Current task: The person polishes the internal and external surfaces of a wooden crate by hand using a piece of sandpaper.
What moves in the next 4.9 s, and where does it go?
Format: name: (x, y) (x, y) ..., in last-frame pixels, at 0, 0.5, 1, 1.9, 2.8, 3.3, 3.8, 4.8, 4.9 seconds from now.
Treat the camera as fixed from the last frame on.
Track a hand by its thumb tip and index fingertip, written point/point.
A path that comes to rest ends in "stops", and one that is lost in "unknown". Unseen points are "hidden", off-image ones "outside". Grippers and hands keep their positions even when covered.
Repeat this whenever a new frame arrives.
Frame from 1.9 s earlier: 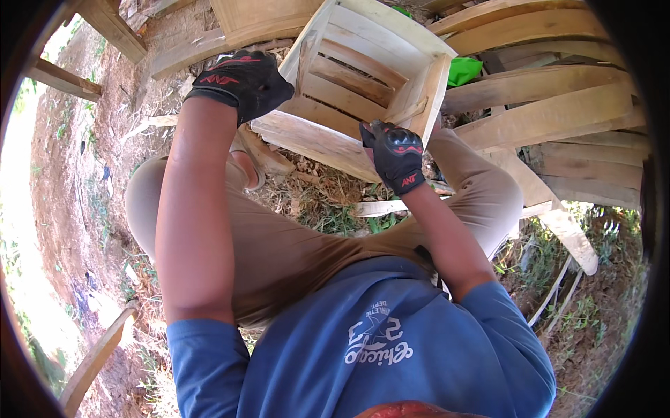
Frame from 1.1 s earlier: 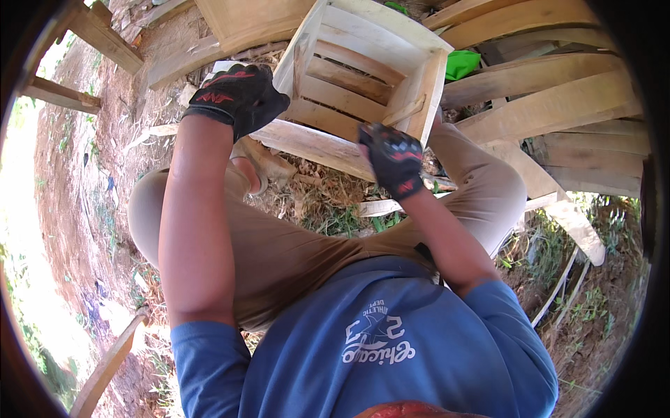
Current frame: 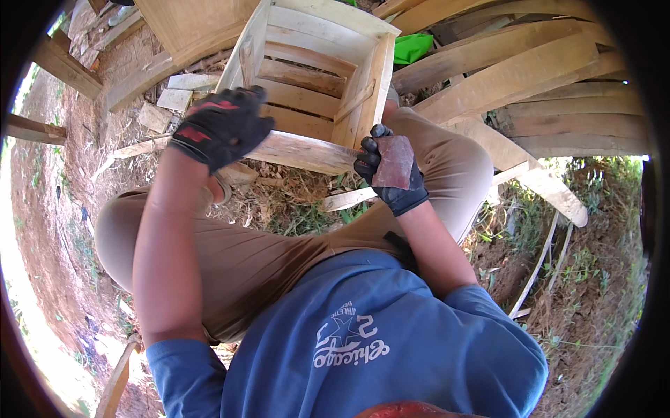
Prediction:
piece of sandpaper: (393, 162) (375, 142) (362, 133) (365, 129) (351, 175) (336, 164) (332, 161) (307, 160) (343, 165)
left hand: (273, 123)/(257, 95) (363, 151)/(348, 144) (355, 168)/(348, 168) (352, 154)/(349, 146) (262, 54)/(246, 52) (252, 46)/(228, 60) (226, 72)/(209, 77) (235, 77)/(207, 83) (237, 81)/(210, 84)
right hand: (380, 134)/(380, 133) (382, 130)/(371, 127) (368, 123)/(362, 122) (396, 101)/(366, 102) (321, 139)/(341, 143) (322, 138)/(338, 138) (317, 120)/(332, 125) (300, 125)/(313, 134) (334, 129)/(345, 141)

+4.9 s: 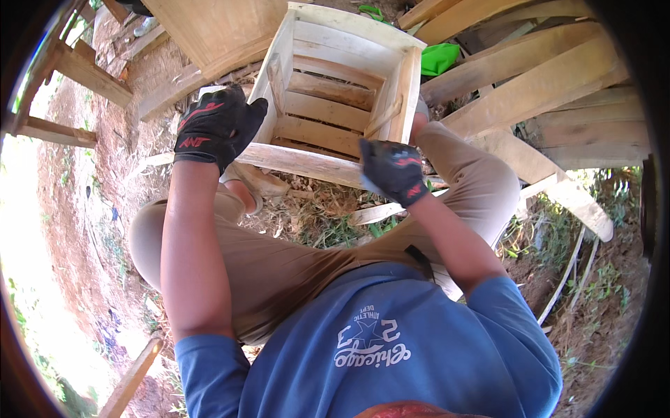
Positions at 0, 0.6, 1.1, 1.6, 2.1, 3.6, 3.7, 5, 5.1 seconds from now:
slatted wooden crate: (330, 96) (329, 101) (328, 102) (348, 100) (350, 99) (322, 110) (322, 110) (325, 97) (323, 98)
piece of sandpaper: (371, 183) (343, 182) (344, 181) (348, 153) (309, 166) (381, 193) (378, 194) (323, 163) (355, 172)
left hand: (263, 104)/(237, 106) (261, 108)/(232, 111) (258, 116)/(231, 117) (251, 130)/(230, 129) (263, 127)/(239, 123) (256, 126)/(234, 125) (256, 126)/(232, 126) stops
right hand: (361, 148)/(372, 159) (327, 144)/(340, 148) (316, 144)/(333, 151) (304, 167)/(309, 160) (314, 155)/(319, 153) (354, 155)/(373, 162) (344, 156)/(364, 162) (305, 135)/(316, 135) (347, 151)/(345, 142)

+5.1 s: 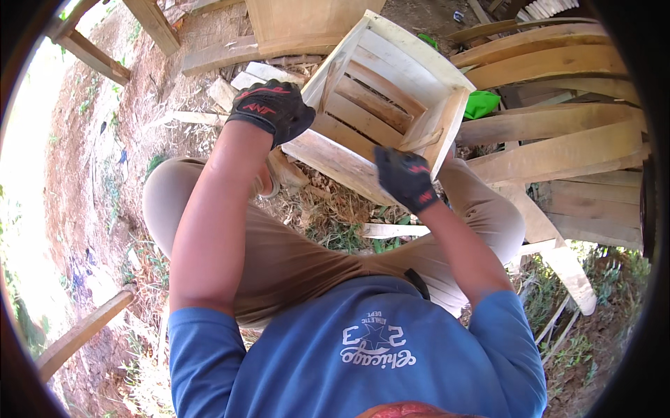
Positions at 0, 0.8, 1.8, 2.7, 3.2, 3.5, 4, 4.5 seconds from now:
slatted wooden crate: (377, 108) (372, 109) (391, 110) (386, 106) (374, 100) (372, 98) (365, 103) (357, 103)
piece of sandpaper: (383, 185) (359, 176) (390, 206) (367, 176) (316, 134) (338, 147) (344, 148) (380, 164)
left hand: (312, 113)/(285, 109) (317, 112)/(292, 108) (294, 122)/(269, 112) (309, 104)/(276, 97) (300, 106)/(268, 106) (307, 99)/(273, 101) (303, 102)/(274, 105) (305, 103)/(283, 105)
right hand: (382, 163)/(382, 155) (349, 141)/(351, 133) (379, 163)/(386, 169) (356, 155)/(357, 150) (316, 125)/(318, 125) (344, 144)/(344, 147) (337, 139)/(339, 138) (374, 158)/(376, 159)

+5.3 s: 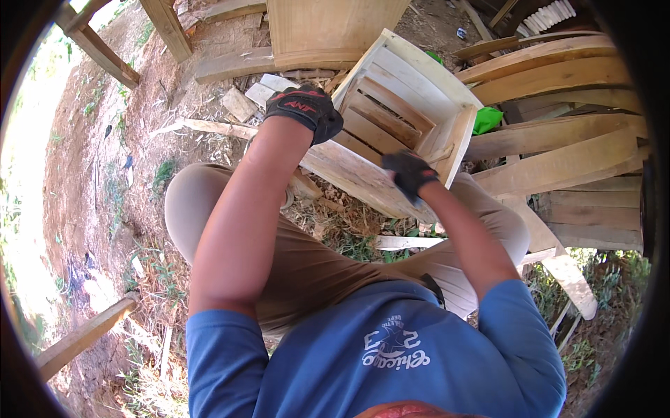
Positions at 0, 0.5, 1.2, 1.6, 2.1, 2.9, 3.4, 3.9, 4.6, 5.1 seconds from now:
slatted wooden crate: (387, 123) (384, 124) (384, 134) (381, 131) (397, 122) (412, 132) (420, 140) (419, 137) (402, 125) (411, 131)
piece of sandpaper: (394, 178) (358, 161) (431, 218) (365, 184) (412, 192) (477, 205) (453, 186) (450, 184) (442, 173) (450, 187)
left hand: (347, 118)/(326, 118) (331, 93)/(305, 92) (323, 101)/(303, 101) (317, 105)/(300, 106) (347, 106)/(322, 101) (332, 123)/(308, 111) (368, 121)/(358, 105) (367, 102)/(332, 72) (322, 125)/(312, 126) (342, 102)/(322, 103)
right hand: (395, 175)/(395, 171) (345, 136)/(347, 135) (420, 173)/(422, 176) (333, 161)/(346, 158) (264, 111)/(267, 103) (459, 152)/(452, 151) (458, 150)/(458, 150) (460, 150)/(456, 157) (454, 142)/(452, 146) (462, 151)/(456, 154)

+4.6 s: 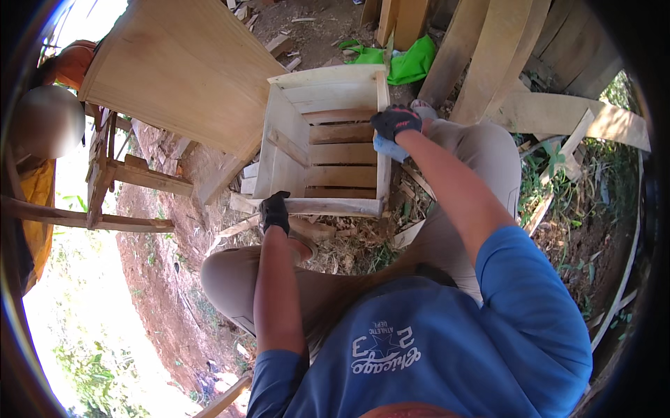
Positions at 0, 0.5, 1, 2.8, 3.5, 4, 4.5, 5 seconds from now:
slatted wooden crate: (327, 144) (336, 142) (337, 144) (319, 149) (322, 142) (326, 142) (327, 162) (334, 149)
piece of sandpaper: (389, 147) (406, 152) (412, 118) (360, 197) (429, 108) (412, 110) (437, 143) (438, 164)
left hand: (280, 194)/(278, 199) (275, 170)/(269, 179) (283, 196)/(275, 191) (284, 181)/(258, 182) (373, 197)/(355, 179) (371, 192)/(351, 197) (283, 206)/(261, 213) (282, 184)/(278, 181)
right hand: (371, 118)/(380, 118) (382, 117)/(390, 120) (379, 83)/(397, 88) (342, 162)/(344, 160) (395, 87)/(411, 84) (383, 88)/(399, 86) (402, 122)/(412, 113) (407, 122)/(421, 117)

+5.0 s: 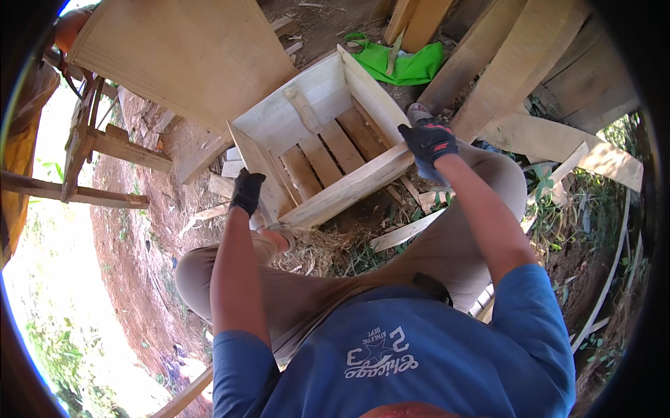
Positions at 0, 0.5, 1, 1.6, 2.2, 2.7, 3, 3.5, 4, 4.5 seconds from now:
slatted wooden crate: (322, 144) (314, 143) (310, 134) (294, 133) (283, 139) (271, 140) (265, 145) (258, 148) stops
piece of sandpaper: (429, 172) (418, 178) (425, 184) (383, 222) (368, 167) (342, 167) (342, 119) (349, 112) (355, 181) (359, 111)
left hand: (263, 175)/(258, 171) (268, 198)/(254, 200) (242, 160)/(234, 158) (332, 191)/(322, 182) (365, 154)/(351, 162) (339, 180)/(332, 181) (288, 185)/(278, 182) (279, 185)/(276, 178) (289, 183)/(288, 176) (291, 183)/(288, 176)
right hand: (403, 126)/(417, 122) (397, 129)/(409, 128) (394, 137)/(405, 146) (331, 192)/(344, 192) (367, 111)/(372, 123) (332, 150)/(344, 142) (336, 101)/(349, 102) (343, 89)/(359, 90) (351, 160)/(358, 150) (349, 99)/(360, 92)

